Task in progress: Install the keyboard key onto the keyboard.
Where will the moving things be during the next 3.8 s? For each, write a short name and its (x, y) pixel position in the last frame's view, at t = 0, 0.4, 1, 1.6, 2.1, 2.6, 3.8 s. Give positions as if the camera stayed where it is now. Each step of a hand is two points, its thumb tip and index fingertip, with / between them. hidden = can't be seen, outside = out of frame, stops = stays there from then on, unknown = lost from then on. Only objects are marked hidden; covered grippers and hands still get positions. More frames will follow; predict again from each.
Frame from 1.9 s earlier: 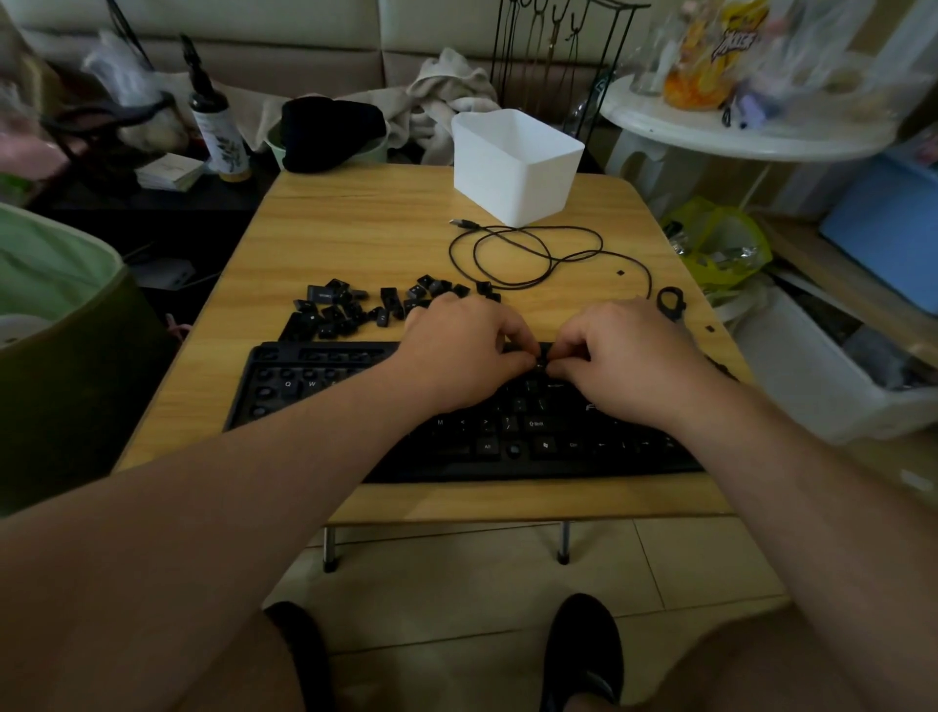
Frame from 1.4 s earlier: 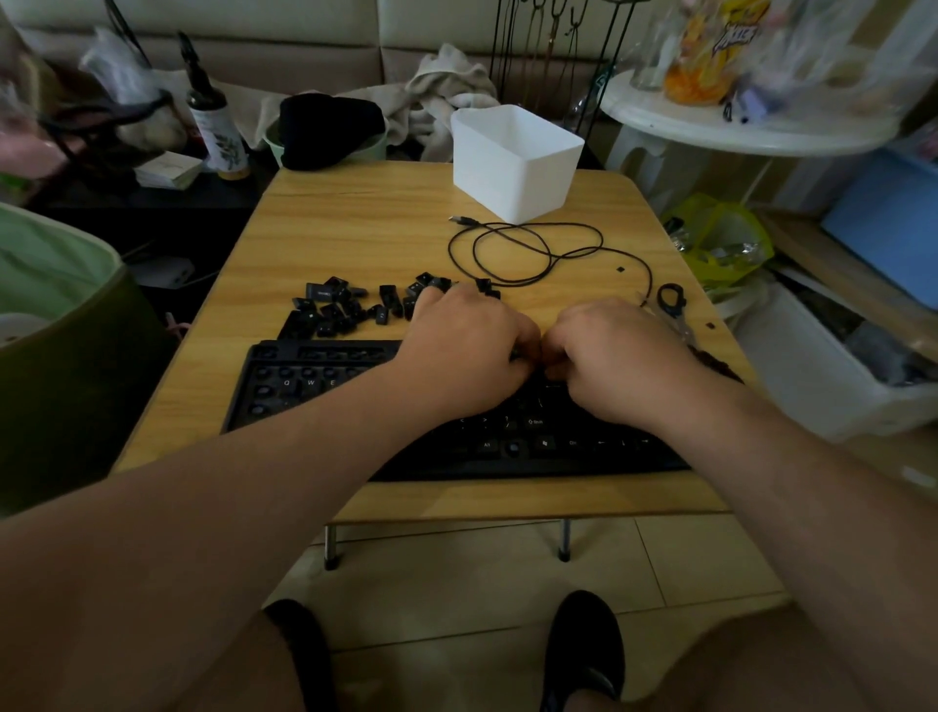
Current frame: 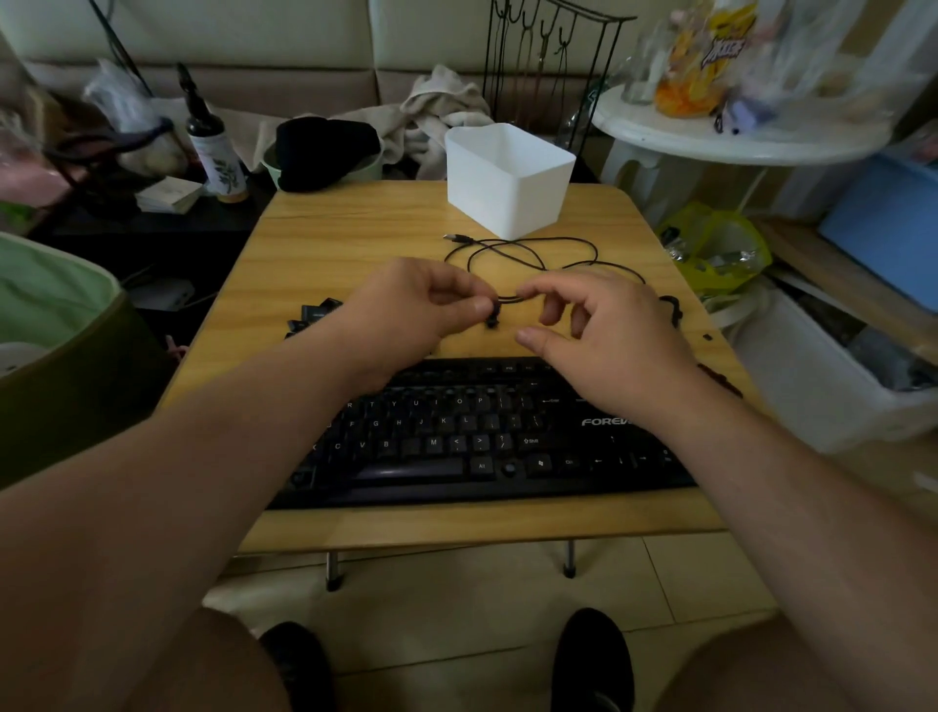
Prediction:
black keycap: (494, 310) (513, 322) (510, 294) (522, 287) (503, 319) (520, 351) (451, 367)
left hand: (484, 306)/(492, 304) (507, 327)/(520, 319) (506, 299)/(503, 278) (510, 299)/(499, 273) (495, 330)/(497, 288) (415, 336)/(427, 324) (446, 362)/(454, 356)
right hand: (517, 332)/(514, 294) (512, 337)/(508, 302) (517, 296)/(528, 295) (520, 298)/(523, 280) (504, 329)/(504, 320) (525, 355)/(513, 343) (455, 373)/(451, 365)

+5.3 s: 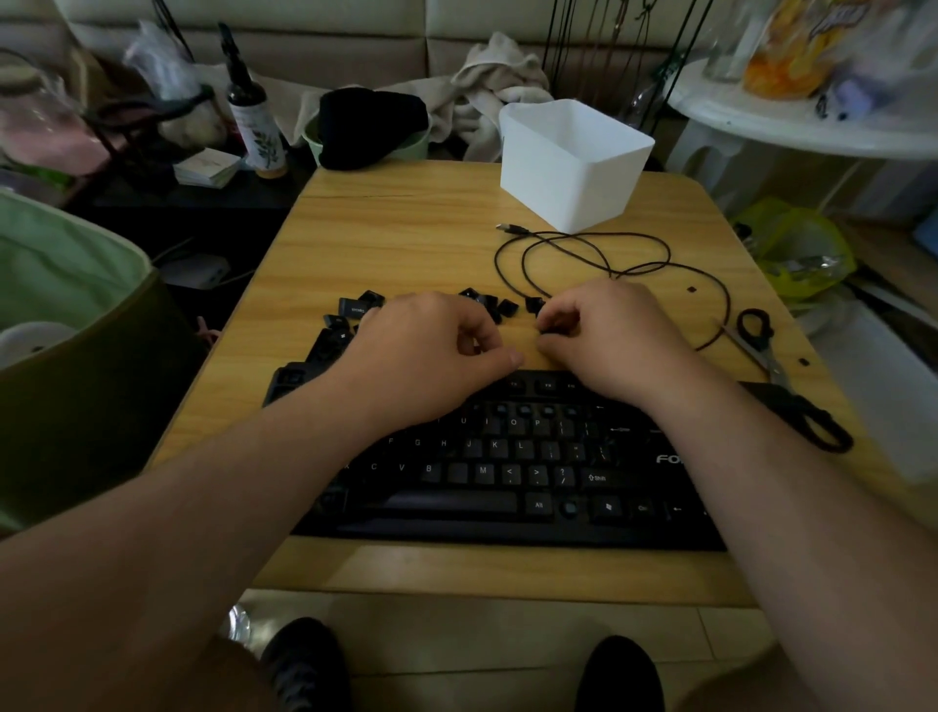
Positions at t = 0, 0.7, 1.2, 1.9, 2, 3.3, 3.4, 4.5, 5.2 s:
black keycap: (554, 329) (534, 328) (542, 332) (653, 337) (693, 340) (747, 455) (745, 456) hidden hidden
left hand: (525, 349)/(496, 356) (510, 313)/(523, 313) (530, 338)/(549, 322) (625, 337)/(641, 345) (650, 355)/(684, 351) (684, 487)/(690, 454) (684, 487)/(688, 456) (485, 346)/(477, 332) (640, 357)/(652, 394)
right hand: (540, 337)/(531, 326) (536, 344)/(530, 279) (555, 327)/(524, 261) (651, 352)/(639, 319) (693, 354)/(676, 322) (741, 471)/(728, 447) (739, 470)/(730, 450) (700, 393)/(693, 392) (630, 389)/(633, 334)

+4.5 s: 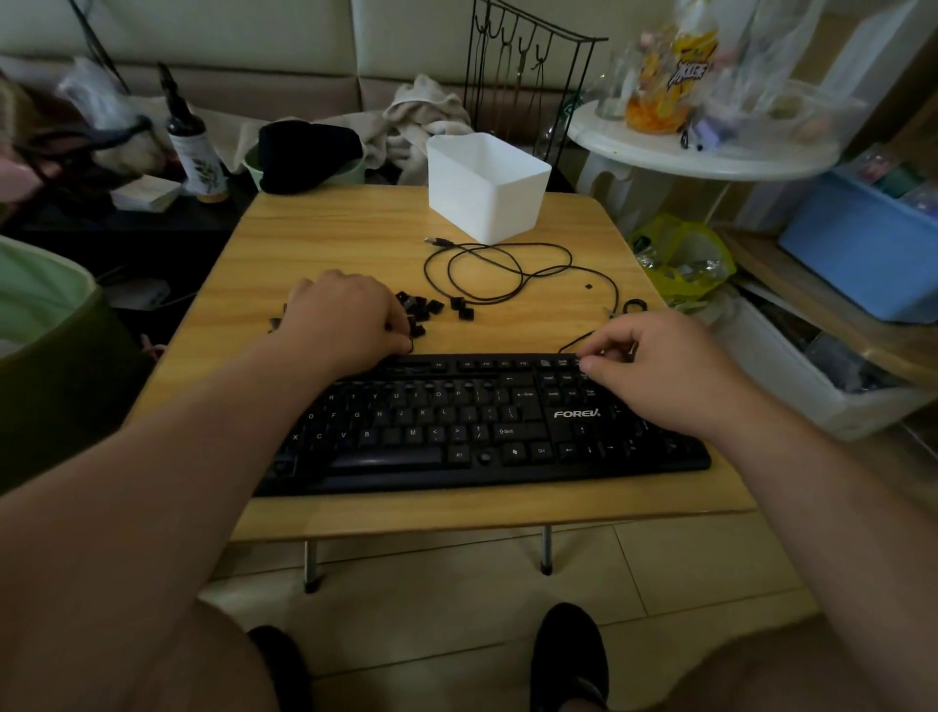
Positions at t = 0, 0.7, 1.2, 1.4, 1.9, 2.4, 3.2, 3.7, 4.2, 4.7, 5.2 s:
black keycap with white symbol: hidden (533, 336) (531, 342) (531, 343) (521, 358) (512, 373) (485, 446) (487, 449) (474, 446) (474, 447) (482, 444)
left hand: (414, 337)/(408, 326) (522, 326)/(529, 351) (516, 318)/(537, 351) (519, 316)/(543, 351) (508, 332)/(527, 373) (496, 354)/(506, 386) (486, 447)/(472, 434) (490, 449)/(475, 438) (468, 445)/(467, 430) (466, 443)/(465, 427) (479, 445)/(478, 430)
right hand: (580, 359)/(575, 358) (515, 350)/(513, 308) (520, 359)/(516, 320) (522, 359)/(522, 325) (514, 375)/(518, 341) (504, 389)/(506, 358) (472, 467)/(488, 453) (473, 473)/(486, 455) (472, 459)/(472, 434) (473, 456)/(483, 452) (478, 438)/(477, 446)

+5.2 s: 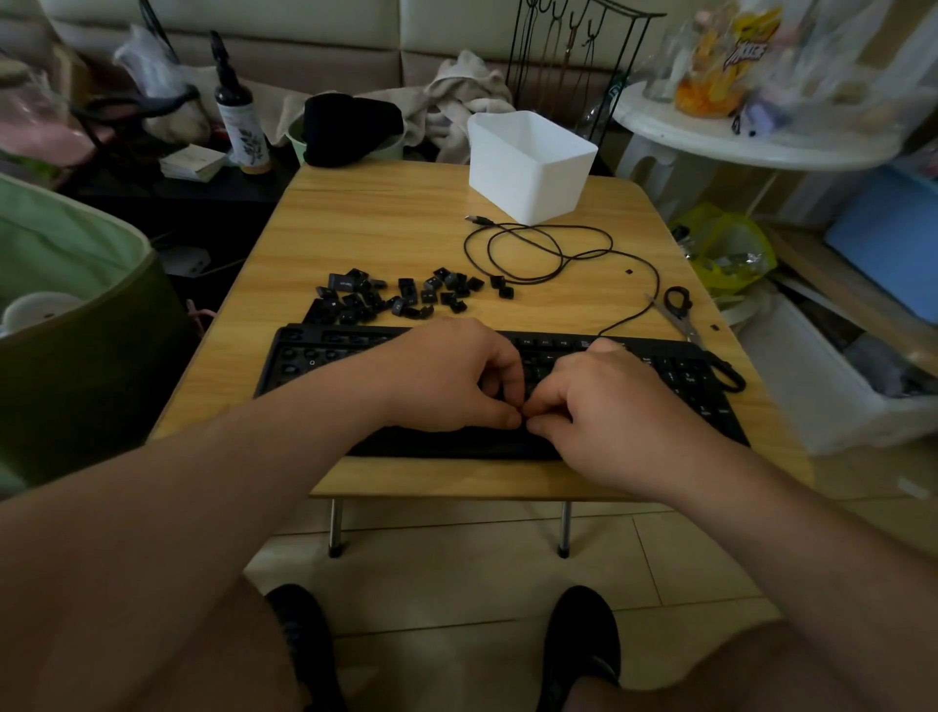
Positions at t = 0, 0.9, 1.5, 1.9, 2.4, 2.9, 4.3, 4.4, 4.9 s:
black keycap with white symbol: (523, 418) (518, 420) (511, 408) (543, 372) (543, 373) (536, 378) (523, 426) stops
left hand: (521, 419)/(520, 404) (512, 413)/(517, 400) (502, 409)/(503, 390) (530, 376)/(534, 371) (541, 365)/(522, 380) (524, 370)/(525, 377) (524, 414)/(506, 407) (526, 415)/(509, 407) (437, 304)/(426, 296)
right hand: (521, 412)/(519, 420) (520, 437)/(515, 421) (523, 428)/(516, 412) (552, 367)/(541, 367) (542, 385)/(534, 362) (546, 393)/(543, 378) (527, 425)/(536, 444) (527, 421)/(532, 438) (521, 392)/(553, 407)

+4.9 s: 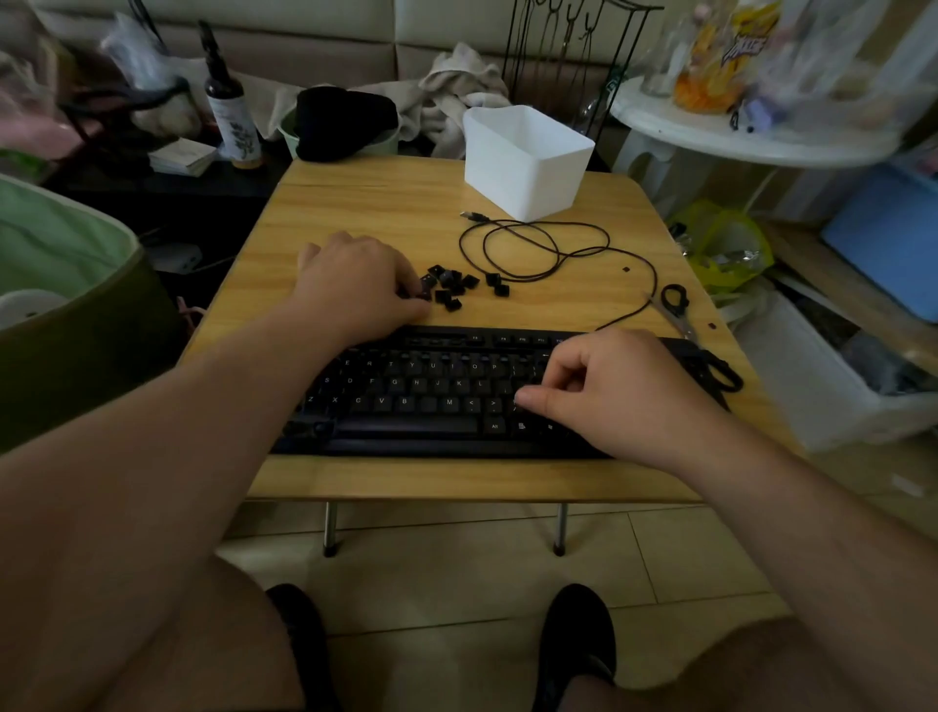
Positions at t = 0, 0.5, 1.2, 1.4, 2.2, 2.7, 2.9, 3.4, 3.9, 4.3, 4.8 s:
black keycap: hidden (523, 311) (541, 338) (543, 338) (538, 326) (543, 286) (525, 314) (492, 307) (428, 329) (432, 335) (433, 338)
left hand: (432, 302)/(420, 293) (519, 303)/(524, 314) (519, 321)/(537, 349) (524, 327)/(539, 352) (517, 328)/(539, 330) (411, 279)/(432, 279) (391, 315)/(403, 320) (408, 319)/(421, 316) (421, 316)/(421, 320) (432, 322)/(428, 323) (431, 330)/(427, 329)
right hand: (516, 393)/(549, 408) (536, 338)/(532, 281) (537, 352)/(542, 323) (537, 348)/(540, 321) (543, 333)/(533, 305) (548, 293)/(544, 283) (530, 320)/(529, 312) (492, 313)/(496, 309) (432, 340)/(436, 338) (441, 337)/(437, 335) (441, 335)/(443, 345)

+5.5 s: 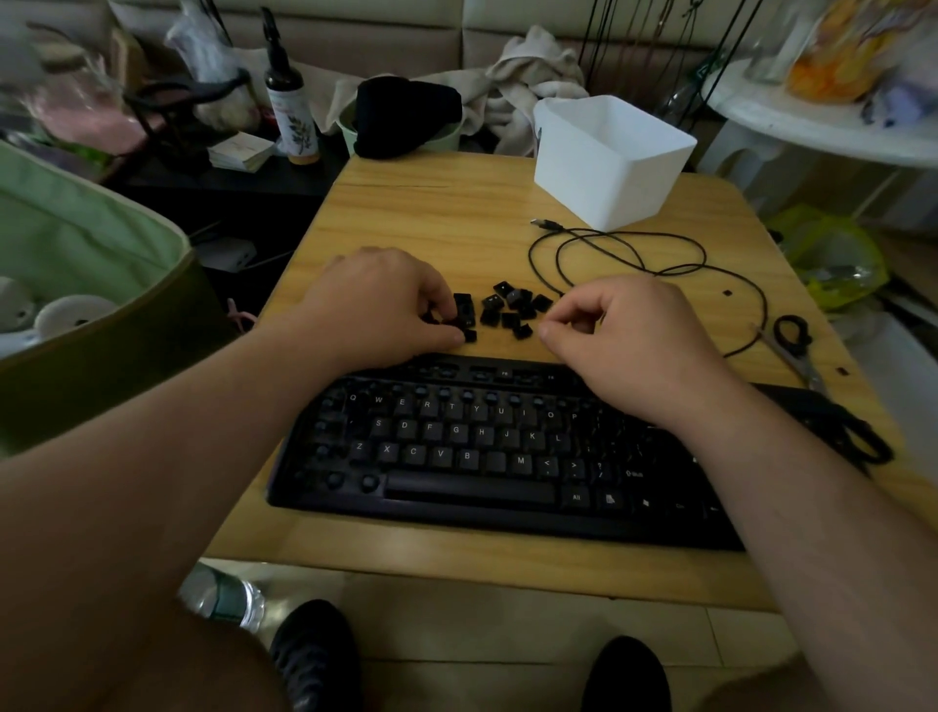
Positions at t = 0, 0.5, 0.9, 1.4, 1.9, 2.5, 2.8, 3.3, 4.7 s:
black keycap: hidden (495, 300) (535, 303) (544, 314) (534, 301) (482, 332) (435, 356) (417, 356) (420, 353)
left hand: (468, 331)/(451, 315) (490, 298)/(487, 290) (537, 347)/(526, 290) (547, 342)/(525, 270) (532, 316)/(520, 257) (389, 292)/(396, 282) (362, 342)/(361, 341) (415, 349)/(411, 348) (415, 341)/(415, 344)
right hand: (540, 320)/(542, 336) (535, 317)/(531, 311) (529, 314)/(525, 297) (562, 304)/(551, 301) (536, 312)/(538, 303) (481, 342)/(478, 330) (435, 361)/(438, 358) (419, 369)/(426, 370) (424, 353)/(424, 355)

